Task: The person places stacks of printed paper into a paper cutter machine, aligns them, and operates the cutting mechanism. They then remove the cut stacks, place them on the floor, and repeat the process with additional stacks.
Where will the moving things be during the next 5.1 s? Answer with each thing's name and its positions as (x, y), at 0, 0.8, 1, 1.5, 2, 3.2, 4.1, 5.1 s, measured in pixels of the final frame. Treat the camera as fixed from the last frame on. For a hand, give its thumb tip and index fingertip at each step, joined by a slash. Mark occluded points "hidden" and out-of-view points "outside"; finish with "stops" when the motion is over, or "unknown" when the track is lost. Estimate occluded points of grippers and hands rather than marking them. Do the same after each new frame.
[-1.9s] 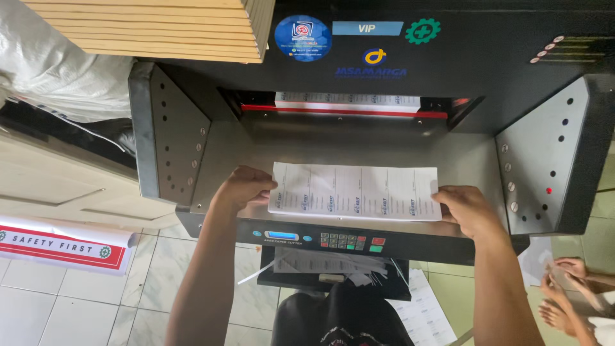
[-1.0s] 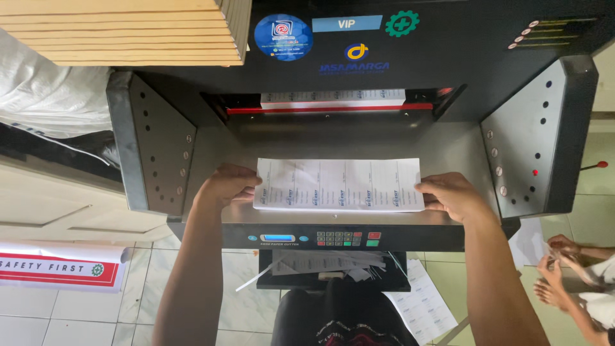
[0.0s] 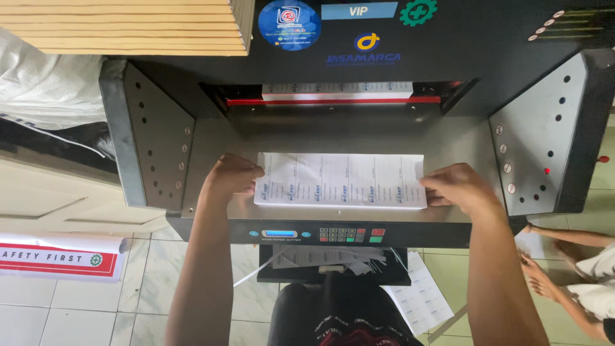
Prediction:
narrow stack of printed paper: (340, 180) (339, 180) (338, 181) (338, 181) (336, 179) (335, 179) (336, 161) (336, 163)
left hand: (265, 173)/(256, 180) (266, 183)/(263, 184) (263, 185)/(262, 193) (262, 176)/(264, 180) (261, 177)/(263, 175) (270, 171)/(263, 167) (267, 184)/(259, 153) (247, 178)/(242, 162)
right hand: (410, 187)/(419, 194) (424, 177)/(419, 185) (425, 177)/(419, 185) (421, 182)/(415, 189) (416, 183)/(415, 187) (398, 192)/(411, 182) (398, 202)/(419, 156) (419, 185)/(420, 170)

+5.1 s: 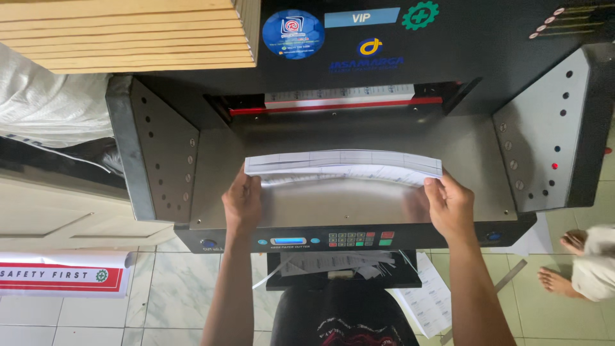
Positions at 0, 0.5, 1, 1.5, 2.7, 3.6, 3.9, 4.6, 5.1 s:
narrow stack of printed paper: (343, 165) (339, 187) (344, 190) (344, 190) (343, 187) (344, 188) (341, 187) (320, 179) (328, 180)
left hand: (254, 184)/(249, 169) (258, 186)/(256, 182) (257, 188)/(262, 187) (258, 189)/(262, 185) (247, 200)/(250, 189) (257, 185)/(262, 186) (255, 188)/(260, 187) (242, 174)/(241, 179) (250, 181)/(244, 182)
right hand: (428, 183)/(428, 169) (421, 187)/(415, 189) (425, 190)/(415, 189) (421, 190)/(416, 190) (426, 185)/(420, 200) (423, 186)/(419, 186) (420, 181)/(416, 181) (389, 168)/(392, 177) (414, 168)/(413, 182)

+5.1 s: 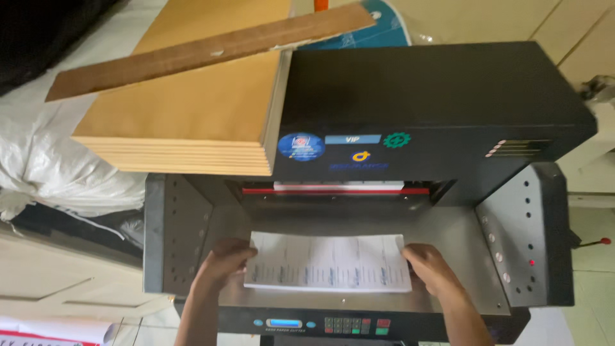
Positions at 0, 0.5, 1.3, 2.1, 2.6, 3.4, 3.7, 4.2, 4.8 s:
narrow stack of printed paper: (327, 261) (537, 165) (447, 60) (442, 57) (459, 56) stops
narrow stack of printed paper: (338, 185) (338, 185) (338, 185) (338, 185) (338, 185) (340, 190) (340, 187) (342, 191) (359, 239)
left hand: (254, 259)/(248, 261) (368, 152)/(365, 148) (358, 52)/(347, 53) (357, 42)/(327, 43) (298, 208)/(293, 202) (280, 205)/(278, 182) (282, 188)/(277, 184) (289, 175)/(272, 182) (301, 238)/(292, 234)

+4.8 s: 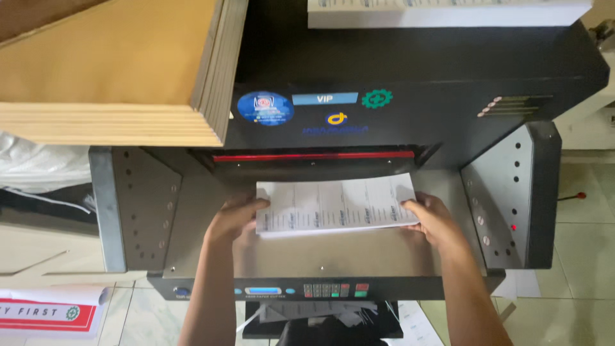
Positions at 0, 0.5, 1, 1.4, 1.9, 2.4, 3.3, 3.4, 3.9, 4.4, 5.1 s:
narrow stack of printed paper: (335, 205) (347, 215) (347, 216) (350, 208) (516, 50) (476, 40) (473, 42) (476, 41) (473, 44) (483, 43) (492, 41)
left hand: (274, 206)/(267, 201) (284, 231)/(274, 210) (278, 228)/(270, 218) (269, 229)/(261, 230) (334, 69)/(334, 80) (340, 35)/(328, 39) (332, 50)/(306, 47) (332, 50)/(307, 48) (328, 50)/(310, 17) (365, 91)/(373, 79) (381, 108)/(378, 74)
right hand: (402, 210)/(411, 200) (409, 234)/(423, 209) (412, 236)/(421, 215) (431, 230)/(432, 227) outside (594, 42)/(584, 48) (585, 44)/(574, 58) (586, 43)/(578, 58) (591, 43)/(587, 49) (600, 49)/outside (542, 108)/(565, 68)

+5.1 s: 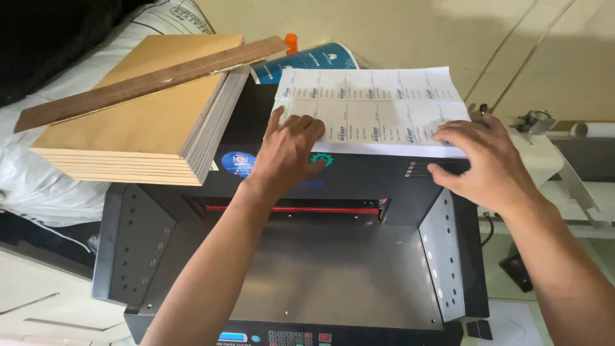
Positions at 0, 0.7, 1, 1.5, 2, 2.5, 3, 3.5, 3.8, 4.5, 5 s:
narrow stack of printed paper: (373, 126) (369, 162) (369, 162) hidden hidden hidden hidden hidden hidden hidden hidden
left hand: (324, 167)/(316, 144) (348, 303)/(337, 291) outside outside outside outside outside outside outside outside outside
right hand: (434, 170)/(439, 144) outside outside outside outside outside outside outside outside stops

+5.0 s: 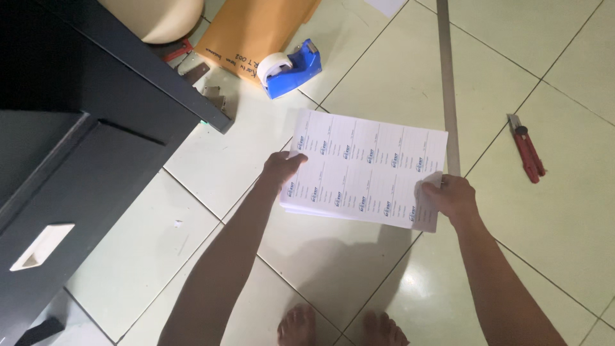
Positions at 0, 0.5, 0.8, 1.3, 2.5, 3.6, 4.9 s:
batch of wide printed sheets: (366, 168) (377, 174) (383, 169) (385, 171) (363, 206) (330, 285) (228, 311)
left hand: (307, 165)/(291, 162) (340, 173)/(320, 157) (373, 189)/(337, 157) (375, 205)/(342, 164) (292, 238)/(302, 189) (289, 300)/(281, 278) outside
right hand: (422, 194)/(437, 188) (421, 193)/(436, 189) (420, 191)/(434, 189) (422, 192)/(437, 189) (456, 224)/(460, 212) (377, 294)/(389, 276) (285, 297)/(286, 282)

